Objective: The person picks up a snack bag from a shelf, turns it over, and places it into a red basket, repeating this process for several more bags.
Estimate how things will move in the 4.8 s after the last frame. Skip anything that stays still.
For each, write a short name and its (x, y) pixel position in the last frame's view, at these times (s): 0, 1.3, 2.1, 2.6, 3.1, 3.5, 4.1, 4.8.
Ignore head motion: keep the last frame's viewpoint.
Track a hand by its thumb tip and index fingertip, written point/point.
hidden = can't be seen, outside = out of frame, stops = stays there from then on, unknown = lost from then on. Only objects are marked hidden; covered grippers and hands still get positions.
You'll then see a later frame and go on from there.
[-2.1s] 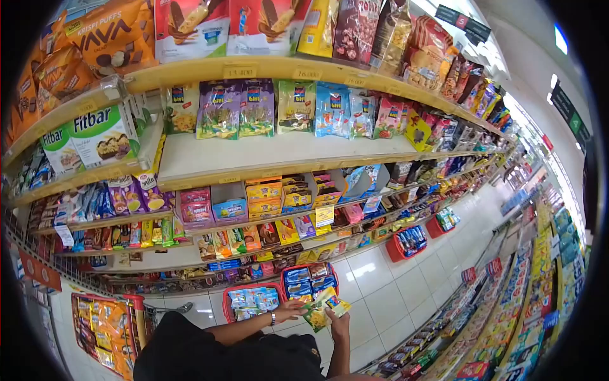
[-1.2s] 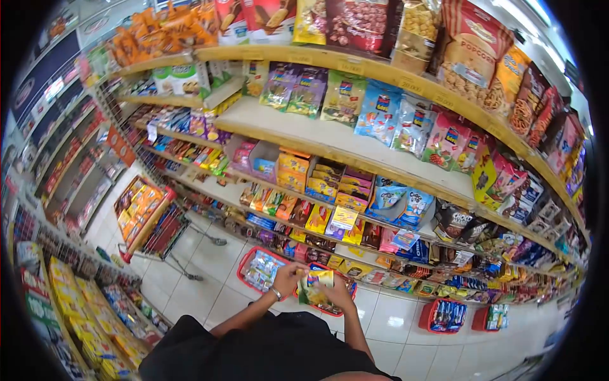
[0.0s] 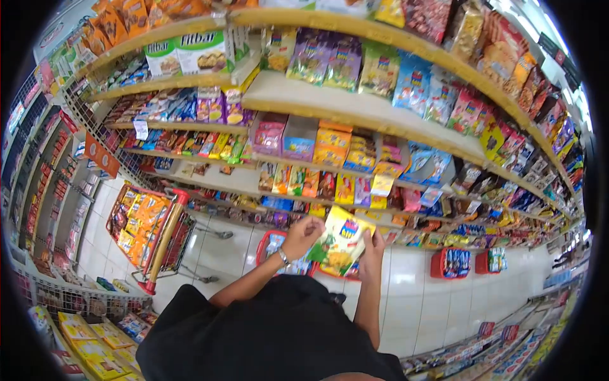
yellow and green Tini Wini Biti snack bag: (343, 242) (307, 249) (382, 277) (428, 238) (434, 129) (343, 63) (272, 52) (281, 48)
left hand: (322, 227)/(321, 226) (290, 241)/(289, 224) (365, 278)/(370, 270) (411, 241)/(410, 235) (409, 134)/(403, 127) (327, 72)/(317, 67) (260, 57)/(251, 54) (272, 64)/(271, 48)
right hand: (366, 230)/(365, 224) (333, 257)/(338, 253) (386, 292)/(386, 288) (425, 257)/(426, 255) (442, 213)/(441, 212) (444, 217)/(442, 216) (443, 241)/(443, 239) (407, 285)/(409, 281)

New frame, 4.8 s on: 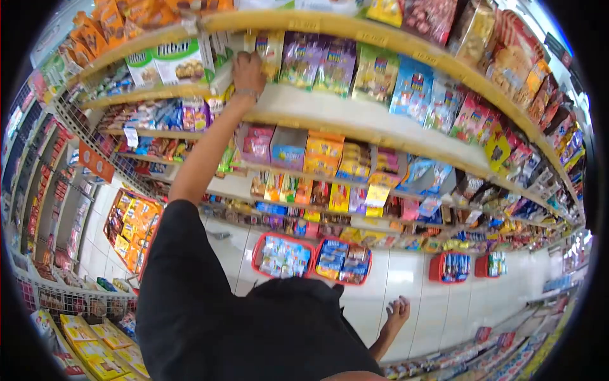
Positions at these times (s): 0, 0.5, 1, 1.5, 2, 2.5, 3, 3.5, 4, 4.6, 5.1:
white and light blue Tini Wini Biti snack bag: hidden hidden (267, 263) (267, 263) (269, 262) (264, 265) (336, 278) (299, 270) (272, 247) (263, 254) (274, 248)
left hand: (257, 69)/(255, 52) (271, 74)/(270, 69) (245, 277)/(242, 279) (263, 286)/(260, 286) (271, 264)/(264, 261) (267, 272)/(261, 271) (321, 290)/(322, 279) (287, 260)/(288, 251) (260, 230)/(265, 224) (263, 234)/(268, 232) (257, 235)/(262, 226)
right hand: (398, 302)/(400, 297) (377, 315)/(382, 310) (341, 365)/(342, 363) (342, 288)/(345, 286) (353, 357)/(354, 353) (359, 335)/(359, 333) (338, 282)/(338, 274) (302, 277)/(306, 264) (277, 258)/(285, 248) (290, 254)/(292, 256) (284, 253)/(287, 251)

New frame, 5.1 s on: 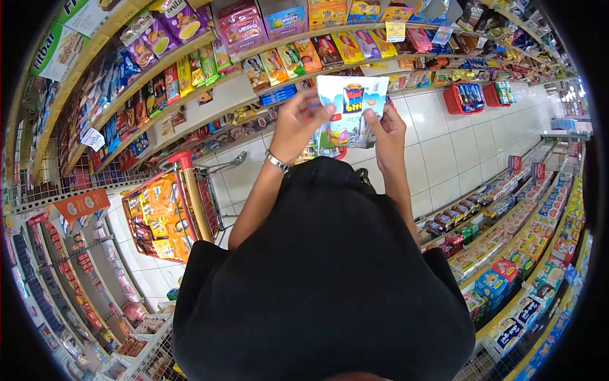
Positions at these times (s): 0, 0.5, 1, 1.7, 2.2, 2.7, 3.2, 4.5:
white and light blue Tini Wini Biti snack bag: (350, 112) (339, 114) (323, 121) (368, 122) (372, 117) (419, 83) (479, 62) outside
left hand: (327, 105)/(321, 95) (310, 107)/(307, 106) (296, 113)/(292, 112) (326, 117)/(320, 100) (325, 105)/(324, 97) (372, 78)/(366, 71) (444, 60)/(438, 54) outside
right hand: (366, 113)/(366, 109) (363, 120)/(368, 123) (356, 122)/(357, 123) (391, 131)/(394, 129) (397, 134)/(395, 125) (428, 98)/(426, 88) (488, 84)/(483, 74) (420, 192)/(419, 194)

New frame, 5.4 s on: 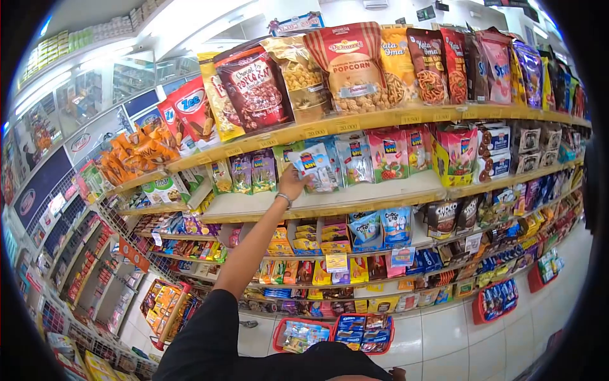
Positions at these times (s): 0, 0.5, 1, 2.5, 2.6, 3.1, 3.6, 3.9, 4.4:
white and light blue Tini Wini Biti snack bag: (315, 168) (327, 167) (328, 162) hidden hidden hidden hidden hidden hidden
left hand: (312, 176)/(302, 166) (327, 174)/(307, 155) (334, 180)/(311, 156) outside outside outside outside outside outside
right hand: (389, 370)/(390, 367) (380, 380)/(382, 379) (390, 375)/(389, 374) (395, 376)/(392, 375) (397, 367)/(397, 367) (322, 330)/(324, 327) (317, 352)/(318, 351) (316, 351)/(321, 350) (311, 346)/(317, 349)

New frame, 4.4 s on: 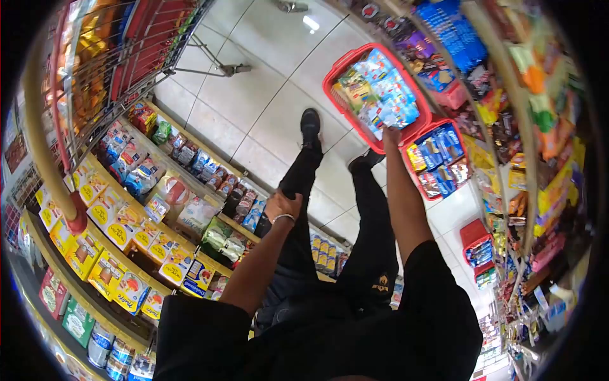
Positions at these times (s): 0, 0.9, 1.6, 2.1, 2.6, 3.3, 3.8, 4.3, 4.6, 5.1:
white and light blue Tini Wini Biti snack bag: (379, 118) (449, 280) (493, 356) hidden hidden hidden hidden hidden hidden (489, 380)
left hand: (296, 195)/(280, 195) (431, 295)/(432, 270) outside/(499, 364) unknown
right hand: (382, 123)/(384, 131) (473, 293)/(476, 272) (473, 368)/(488, 350) unknown

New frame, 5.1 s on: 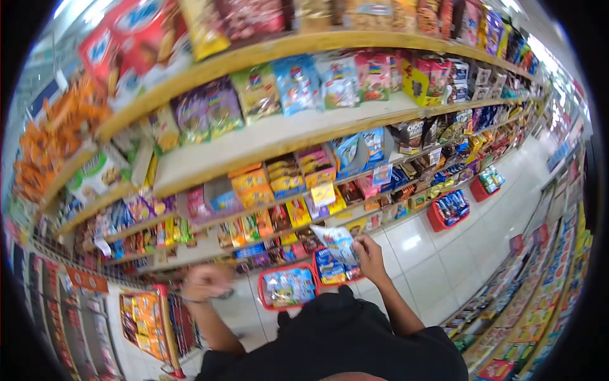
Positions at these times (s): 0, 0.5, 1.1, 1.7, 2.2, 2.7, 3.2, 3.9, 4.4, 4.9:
white and light blue Tini Wini Biti snack bag: (336, 245) (382, 235) (354, 224) (223, 205) (293, 96) (324, 87) (350, 82) (351, 84) (337, 83) hidden
left hand: (223, 294)/(223, 281) (362, 228)/(359, 224) (354, 245)/(340, 229) (234, 226)/(219, 216) (296, 115)/(284, 108) (326, 102)/(313, 99) (355, 97)/(339, 91) (351, 104)/(335, 72) (339, 103)/(342, 73) unknown
right hand: (358, 242)/(355, 241) (399, 228)/(396, 227) (365, 241)/(360, 232) (347, 234)/(340, 224) (393, 229)/(391, 222) (411, 233)/(409, 226) (400, 232)/(398, 223) stops

